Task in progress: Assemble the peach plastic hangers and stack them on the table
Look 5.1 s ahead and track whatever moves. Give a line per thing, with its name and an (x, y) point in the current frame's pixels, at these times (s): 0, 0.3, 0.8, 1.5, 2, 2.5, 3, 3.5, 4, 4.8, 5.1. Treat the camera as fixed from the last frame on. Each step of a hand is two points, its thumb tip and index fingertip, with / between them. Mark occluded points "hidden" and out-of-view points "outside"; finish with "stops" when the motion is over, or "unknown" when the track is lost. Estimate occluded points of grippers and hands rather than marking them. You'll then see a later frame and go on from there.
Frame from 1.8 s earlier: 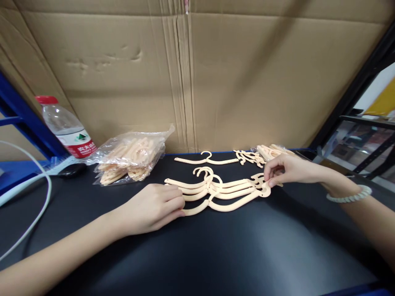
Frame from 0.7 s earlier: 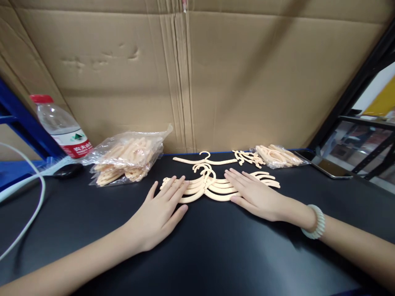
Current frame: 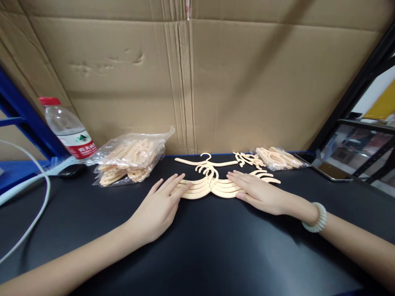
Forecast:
peach plastic hanger: (206, 162) (206, 162) (206, 162) (206, 162) (205, 157) (207, 161) (207, 185) (202, 181) (201, 183) (201, 183) (198, 176)
peach hanger end piece: hidden hidden hidden hidden (246, 156) (256, 149) (252, 146) (254, 170) stops
left hand: (175, 197)/(190, 185) (178, 200)/(192, 186) (180, 199)/(192, 185) (192, 169)/(195, 162) (195, 162)/(193, 156) (188, 174)/(186, 172) (188, 198)/(193, 191) (185, 195)/(189, 189) stops
right hand: (236, 194)/(227, 177) (236, 196)/(227, 177) (241, 182)/(232, 168) (245, 165)/(237, 167) (242, 157)/(238, 157) (261, 145)/(254, 144) (250, 161)/(253, 160) (245, 178)/(247, 179) (251, 181)/(250, 182) (246, 184)/(251, 183) (244, 180)/(250, 181)

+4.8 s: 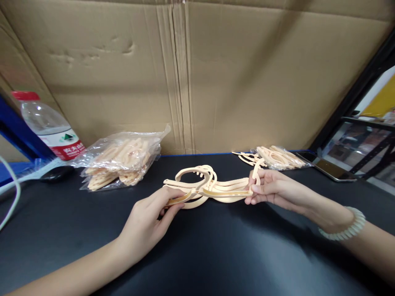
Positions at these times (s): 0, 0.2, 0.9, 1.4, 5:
peach plastic hanger: (199, 189) (196, 181) (193, 178) (212, 202) (210, 192)
peach hanger end piece: (256, 175) (258, 174) (272, 168) (271, 195) (274, 187)
left hand: (181, 202)/(185, 197) (180, 204)/(185, 196) (177, 199)/(179, 199) (185, 215)/(194, 213) unknown
right hand: (250, 189)/(254, 188) (247, 185)/(253, 186) (271, 164)/(265, 164) (270, 193)/(272, 195) (228, 207)/(226, 177)

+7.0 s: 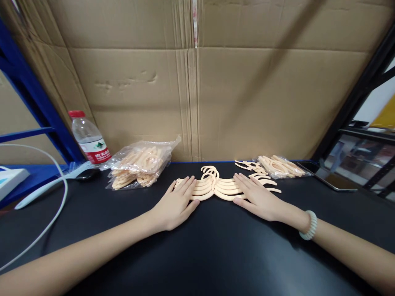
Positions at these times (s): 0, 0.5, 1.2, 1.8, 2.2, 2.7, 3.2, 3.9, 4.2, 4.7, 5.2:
peach plastic hanger: (214, 192) (213, 191) (213, 191) (213, 191) (213, 191) (213, 191) (213, 191) (214, 191) (228, 188) (240, 186) (242, 191)
peach hanger end piece: (270, 190) (265, 188) (265, 188) (265, 188) (265, 188) (265, 188) (265, 188) (263, 186) (288, 203) hidden hidden
peach hanger end piece: hidden hidden hidden hidden hidden (257, 161) (187, 203) (169, 183) (168, 184) (167, 194) (173, 194)
left hand: (198, 200)/(197, 182) (195, 199)/(195, 181) (175, 193)/(178, 190) (177, 185)/(175, 184) (178, 186)/(177, 185) (173, 184)/(173, 180) (205, 220)/(206, 207) (187, 195)/(186, 199) (187, 198)/(182, 203) (192, 201)/(190, 204) (192, 206)/(187, 208)
right hand: (233, 200)/(232, 179) (231, 197)/(231, 177) (245, 179)/(238, 172) (266, 166)/(262, 165) (260, 168)/(251, 168) (257, 161)/(253, 163) (203, 206)/(210, 201) (213, 194)/(219, 197) (227, 196)/(228, 189) (238, 189)/(239, 194) (241, 192)/(237, 194)

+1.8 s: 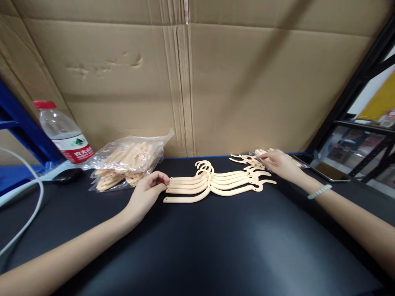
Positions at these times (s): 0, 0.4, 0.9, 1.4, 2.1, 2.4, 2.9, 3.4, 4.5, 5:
peach plastic hanger: (210, 190) (210, 190) (210, 190) (210, 190) (211, 189) (226, 186) (240, 185) (243, 190) (244, 202) (238, 213)
peach hanger end piece: (262, 183) (262, 183) (262, 183) (262, 183) (261, 182) (286, 198) hidden hidden hidden hidden
peach hanger end piece: hidden hidden (255, 156) (179, 210) (157, 186) (156, 186) (157, 197) (163, 197) (162, 200) (160, 201)
left hand: (169, 184)/(168, 184) (170, 186)/(169, 185) (165, 184)/(165, 180) (203, 225)/(202, 209) (180, 197)/(180, 201) (181, 201)/(175, 207) (187, 203)/(184, 206) (187, 210)/(182, 212) (186, 216)/(176, 216) (186, 222)/(172, 219)
right hand: (263, 160)/(259, 159) (257, 162)/(247, 163) (255, 155)/(250, 157) (200, 210)/(207, 203) (210, 193)/(217, 195) (225, 195)/(226, 187) (238, 187)/(238, 193) (242, 191)/(237, 193) (241, 202)/(235, 206) (238, 214)/(229, 218)

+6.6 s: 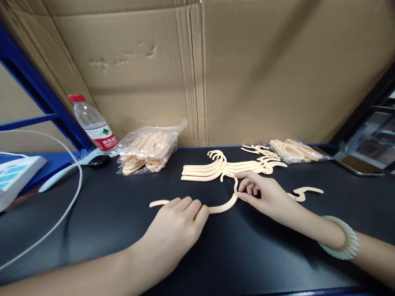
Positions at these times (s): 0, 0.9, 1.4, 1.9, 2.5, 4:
peach plastic hanger: (222, 173) (222, 173) (222, 173) (222, 173) hidden (263, 156)
peach hanger end piece: (304, 192) (281, 175) stops
peach hanger end piece: hidden hidden (260, 144) (257, 130) (195, 187) (170, 162)
left hand: (190, 216)/(198, 221) (211, 228)/(217, 223) (215, 234)/(222, 237) (214, 240)/(229, 241) (205, 200)/(204, 207) (191, 173)/(188, 174)
right hand: (240, 193)/(234, 181) (270, 143)/(268, 142) (257, 145)/(257, 144) (262, 128)/(261, 132) (212, 200)/(211, 191) (258, 166)/(265, 177)

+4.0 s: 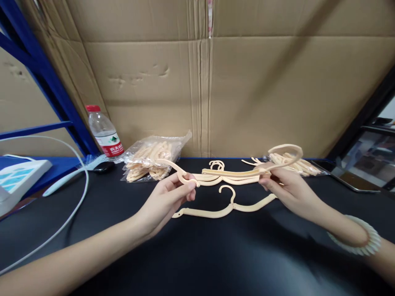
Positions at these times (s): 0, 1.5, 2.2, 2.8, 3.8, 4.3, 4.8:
peach plastic hanger: (264, 169) (264, 190) (266, 194) (264, 200) (265, 184) (244, 202) (238, 210)
peach hanger end piece: (179, 171) (188, 177) (191, 183) (191, 185) (178, 197) (172, 227) (170, 213)
left hand: (198, 182)/(194, 184) (205, 195)/(200, 196) (207, 201)/(203, 202) (209, 205)/(196, 204) (208, 201)/(197, 204) outside/(246, 259) outside/(234, 240)
right hand: (260, 178)/(267, 189) (261, 194)/(252, 199) (262, 197)/(252, 201) (261, 204)/(249, 206) (260, 186)/(258, 185) (243, 199)/(244, 180) (242, 210)/(234, 195)

